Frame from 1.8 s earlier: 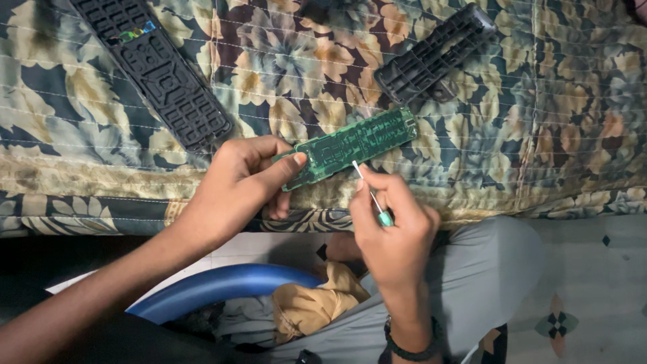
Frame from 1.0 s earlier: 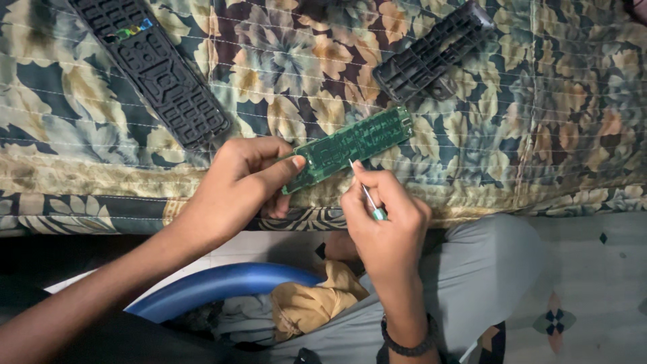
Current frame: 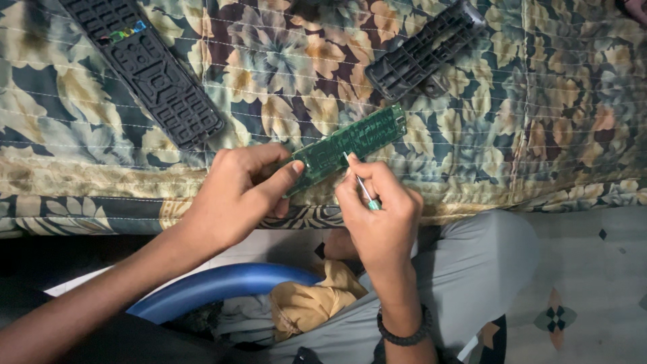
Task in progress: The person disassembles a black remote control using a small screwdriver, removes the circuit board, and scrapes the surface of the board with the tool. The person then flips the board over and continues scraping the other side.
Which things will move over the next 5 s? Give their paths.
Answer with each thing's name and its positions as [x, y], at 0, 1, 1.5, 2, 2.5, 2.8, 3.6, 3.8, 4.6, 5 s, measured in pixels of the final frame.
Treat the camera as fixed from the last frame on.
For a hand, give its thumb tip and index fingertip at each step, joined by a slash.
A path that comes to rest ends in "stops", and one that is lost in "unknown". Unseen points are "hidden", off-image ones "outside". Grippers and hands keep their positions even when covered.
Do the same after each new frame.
green circuit board: [340, 150] [342, 150] [342, 151] [342, 151] [341, 151] [341, 151] [339, 149] [342, 146] [350, 141] [350, 142]
small green-handled screwdriver: [362, 185] [366, 181] [371, 179] [386, 175] [365, 188] [360, 190] [376, 185] [355, 199] [363, 173] [350, 183]
left hand: [297, 169]/[288, 191] [297, 169]/[289, 187] [298, 170]/[288, 190] [298, 170]/[288, 190] [299, 170]/[287, 190] [297, 169]/[287, 189] [298, 168]/[282, 190] [296, 166]/[285, 188] [303, 181]/[312, 173] [304, 182]/[313, 172]
right hand: [348, 173]/[351, 163] [352, 169]/[356, 162] [357, 168]/[362, 162] [375, 164]/[377, 160] [352, 176]/[357, 175] [349, 179]/[353, 173] [366, 171]/[369, 171] [341, 197]/[342, 182] [355, 175]/[359, 162] [342, 183]/[347, 175]

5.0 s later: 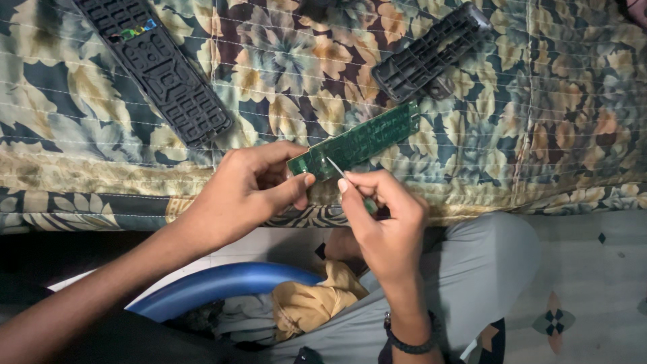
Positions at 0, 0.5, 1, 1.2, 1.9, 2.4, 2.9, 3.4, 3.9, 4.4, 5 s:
green circuit board: [354, 143] [352, 144] [353, 144] [353, 144] [349, 140] [348, 140] [355, 162] stops
small green-handled screwdriver: [353, 184] [353, 192] [353, 191] [350, 190] [340, 189] [370, 171] [357, 173] stops
left hand: [307, 182]/[316, 172] [307, 182]/[316, 172] [306, 182]/[315, 174] [306, 183]/[313, 175] [305, 182]/[305, 184] [300, 173]/[309, 147] [304, 178]/[323, 146] stops
right hand: [345, 183]/[350, 176] [345, 188]/[346, 186] [344, 186]/[347, 186] [341, 187]/[343, 185] [332, 187]/[331, 180] [365, 176]/[363, 155] [357, 175]/[359, 165] [356, 176]/[357, 168] stops

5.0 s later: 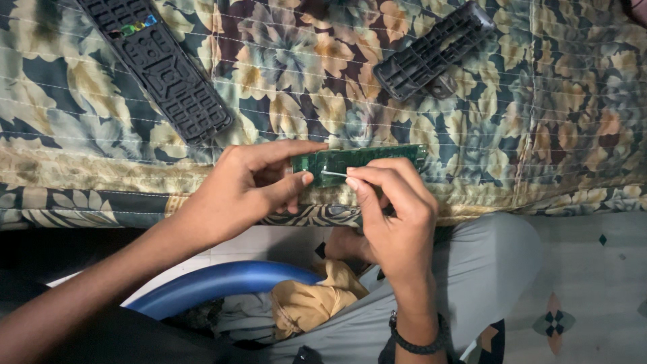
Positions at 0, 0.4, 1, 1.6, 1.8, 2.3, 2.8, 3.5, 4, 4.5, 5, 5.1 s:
left hand: [307, 183]/[326, 149] [309, 179]/[317, 162] [309, 182]/[317, 167] [314, 175]/[311, 169] stops
right hand: [354, 180]/[354, 169] [354, 181]/[354, 168] [352, 181]/[350, 170] [352, 183]/[345, 170] [347, 183]/[346, 168] [351, 191]/[366, 165] [364, 189]/[370, 177] [371, 183]/[373, 171] [369, 183]/[373, 173] [367, 183]/[369, 173] stops

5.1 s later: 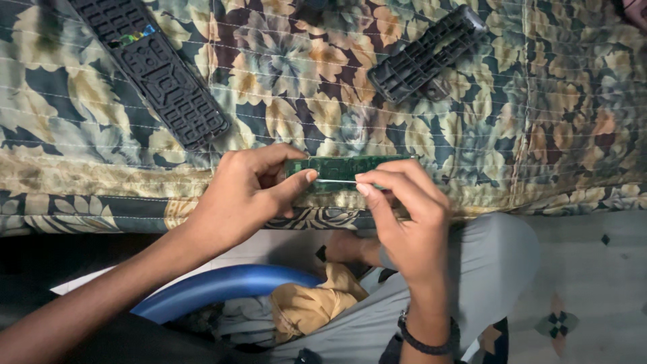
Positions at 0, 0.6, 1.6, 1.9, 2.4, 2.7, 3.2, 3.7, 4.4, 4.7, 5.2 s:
small green-handled screwdriver: [354, 182] [359, 180] [390, 177] [397, 184] [380, 190] [396, 186] [387, 190] [383, 191] [379, 191] [375, 190] [373, 192]
left hand: [310, 176]/[309, 173] [309, 177]/[310, 175] [310, 180]/[311, 173] [308, 179]/[307, 170] [308, 178]/[307, 172] [306, 179]/[304, 165] [306, 180]/[303, 163] stops
right hand: [364, 185]/[365, 175] [370, 182]/[370, 174] [387, 179]/[385, 159] [393, 183]/[390, 171] [373, 189]/[373, 178] [387, 183]/[389, 177] [378, 184]/[384, 178] [375, 188]/[380, 184] [371, 188]/[374, 181] stops

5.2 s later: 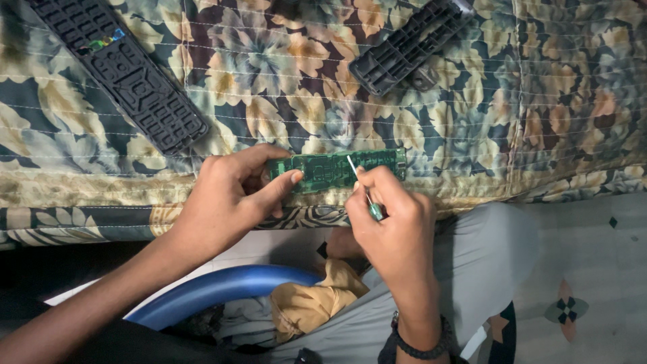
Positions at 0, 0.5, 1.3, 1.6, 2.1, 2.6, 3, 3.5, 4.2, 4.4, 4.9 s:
small green-handled screwdriver: [365, 189] [369, 189] [383, 194] [371, 195] [389, 188] [384, 187] [374, 193] [371, 194] [379, 193] stops
right hand: [358, 186]/[361, 178] [362, 188]/[364, 178] [373, 192]/[379, 190] [362, 196]/[365, 190] [381, 187]/[382, 176] [375, 184]/[379, 176] [365, 190]/[371, 184] [363, 191]/[370, 191] [368, 189]/[373, 183] [368, 187]/[373, 183] [369, 188]/[378, 191]

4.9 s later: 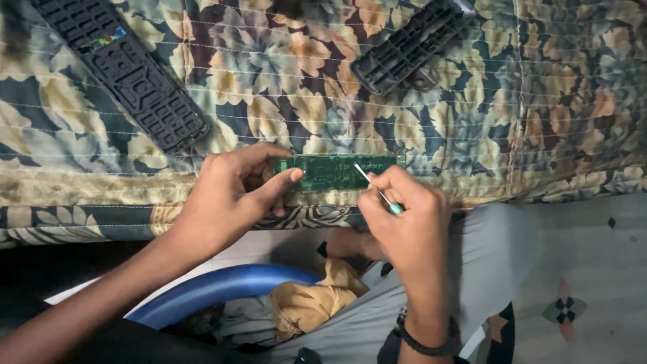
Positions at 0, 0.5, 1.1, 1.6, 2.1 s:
small green-handled screwdriver: [379, 190] [375, 199] [364, 199] [373, 193] [423, 204]
right hand: [370, 187]/[379, 190] [366, 196]/[375, 197] [355, 195]/[363, 198] [366, 189]/[372, 187] [485, 171]/[419, 201]

